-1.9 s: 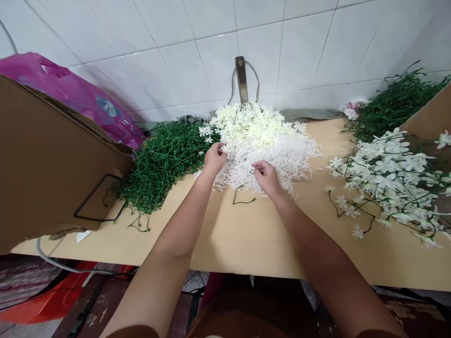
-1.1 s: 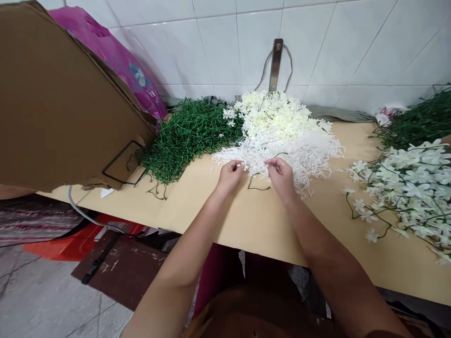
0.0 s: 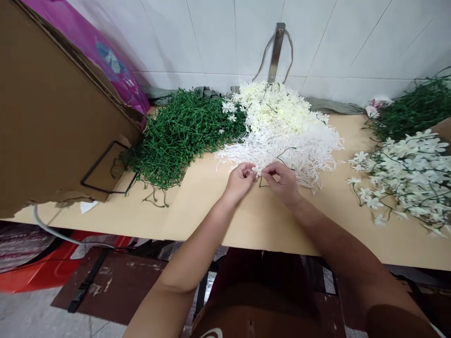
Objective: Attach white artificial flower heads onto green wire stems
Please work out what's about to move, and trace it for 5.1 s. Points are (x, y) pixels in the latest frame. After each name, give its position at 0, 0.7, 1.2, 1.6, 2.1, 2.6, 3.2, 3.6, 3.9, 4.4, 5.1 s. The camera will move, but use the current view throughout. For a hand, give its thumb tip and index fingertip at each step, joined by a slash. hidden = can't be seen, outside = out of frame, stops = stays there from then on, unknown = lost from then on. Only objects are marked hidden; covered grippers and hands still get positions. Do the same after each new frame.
white flower head: (256, 173) (265, 177) (266, 176) (266, 175) (268, 177) (267, 176) (270, 176) (271, 177) (269, 177) (287, 169) (279, 171)
left hand: (259, 174)/(255, 169) (266, 181)/(264, 174) (266, 181)/(264, 172) (266, 181)/(263, 171) (269, 181)/(264, 173) (268, 180)/(264, 173) (265, 175)/(263, 172) (273, 179)/(266, 177) (270, 177)/(264, 177) (267, 175)/(264, 174) (276, 175)/(272, 176)
right hand: (264, 174)/(264, 176) (270, 176)/(270, 177) (272, 176)/(270, 178) (269, 178)/(269, 179) (271, 176)/(271, 178) (272, 177)/(271, 179) (272, 172)/(274, 174) (274, 176)/(274, 176) (272, 177)/(270, 176) (286, 166)/(285, 168) (281, 169)/(280, 171)

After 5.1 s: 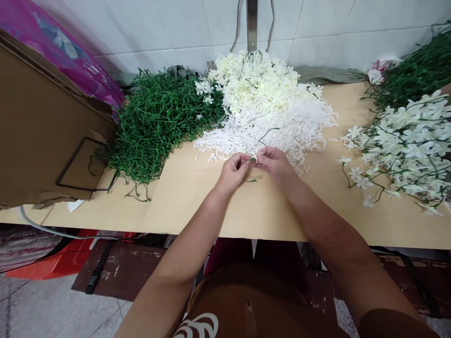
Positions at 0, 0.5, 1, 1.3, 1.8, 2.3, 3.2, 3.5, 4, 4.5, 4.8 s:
green wire stem: (248, 179) (248, 178) (247, 180) (245, 179) (243, 180) (241, 182) (240, 183) (236, 183) (238, 183) (232, 187) (225, 188)
white flower head: (255, 157) (254, 156) (252, 159) (251, 160) (248, 164) (248, 166) (249, 164) (251, 158) (250, 166) (248, 166) (240, 174)
left hand: (254, 161)/(250, 162) (251, 157)/(247, 161) (253, 157)/(246, 164) (253, 161)/(245, 165) (250, 163)/(244, 165) (252, 166)/(245, 170) (251, 161)/(248, 171) (252, 160)/(250, 172) (252, 162)/(244, 175) (249, 165)/(244, 177) (229, 158)/(231, 163)
right hand: (255, 155)/(258, 157) (254, 155)/(257, 157) (248, 159)/(257, 158) (246, 163)/(255, 161) (243, 167)/(252, 164) (244, 169)/(252, 167) (246, 163)/(252, 164) (249, 159)/(254, 162) (244, 168)/(252, 167) (244, 169)/(250, 166) (264, 148)/(265, 148)

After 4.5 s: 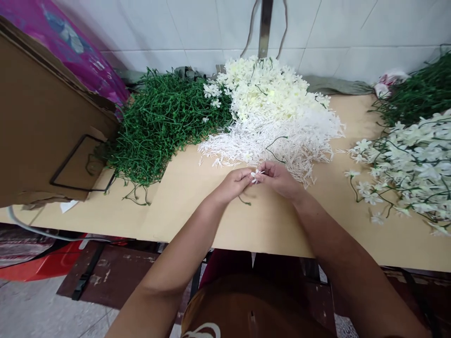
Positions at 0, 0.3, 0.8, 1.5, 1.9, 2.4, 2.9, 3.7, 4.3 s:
white flower head: (256, 176) (247, 183) stops
white flower head: hidden hidden hidden (235, 143) (236, 149) (252, 153) (256, 156) (260, 156) (262, 156)
left hand: (258, 174)/(251, 186) (236, 165)/(237, 171) (246, 157)/(249, 156) (236, 149)/(236, 140) (240, 151)/(237, 150) (252, 156)/(250, 148) (262, 158)/(256, 151) (258, 157)/(258, 155) (251, 166)/(251, 165)
right hand: (253, 179)/(258, 175) (273, 157)/(273, 157) (266, 155)/(263, 158) (269, 149)/(276, 144) (270, 152)/(274, 151) (262, 154)/(264, 156) (260, 156)/(260, 158) (261, 154)/(266, 156) (260, 157)/(263, 158)

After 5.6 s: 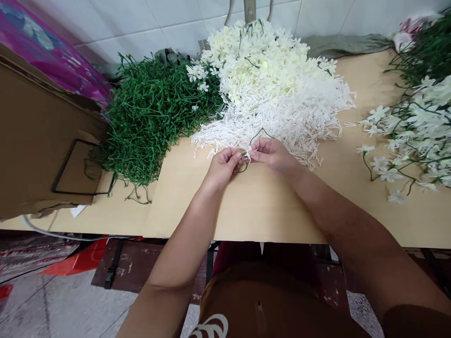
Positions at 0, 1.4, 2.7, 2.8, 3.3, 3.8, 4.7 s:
green wire stem: (243, 168) (241, 162) (235, 167) (237, 166) (228, 185) (232, 183) (235, 181)
white flower head: hidden (241, 178) (234, 185) (235, 186) (246, 179) (250, 180) (250, 176)
white flower head: (248, 153) (248, 154) (243, 161) (245, 159) (244, 155) (245, 155) (246, 161)
left hand: (250, 151)/(242, 159) (249, 151)/(240, 160) (249, 154)/(238, 164) (248, 152)/(239, 163) (247, 159)/(244, 167) (248, 156)/(244, 166) (249, 159)/(243, 170)
right hand: (246, 156)/(253, 153) (241, 159)/(252, 157) (238, 164)/(247, 161) (241, 160)/(248, 158) (245, 158)/(249, 155) (245, 158)/(250, 155) (240, 166)/(250, 161)

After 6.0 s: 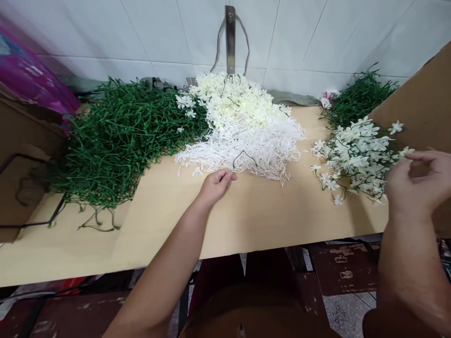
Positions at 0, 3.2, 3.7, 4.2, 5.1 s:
green wire stem: (242, 153) (243, 197) (242, 198) (242, 196) (232, 199)
left hand: (235, 174)/(235, 179) (246, 180)/(240, 181) stops

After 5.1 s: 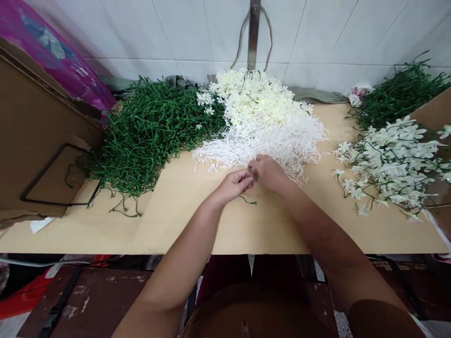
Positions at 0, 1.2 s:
left hand: (257, 179)/(253, 185) (249, 172)/(251, 170)
right hand: (254, 173)/(251, 171) (259, 154)/(264, 151)

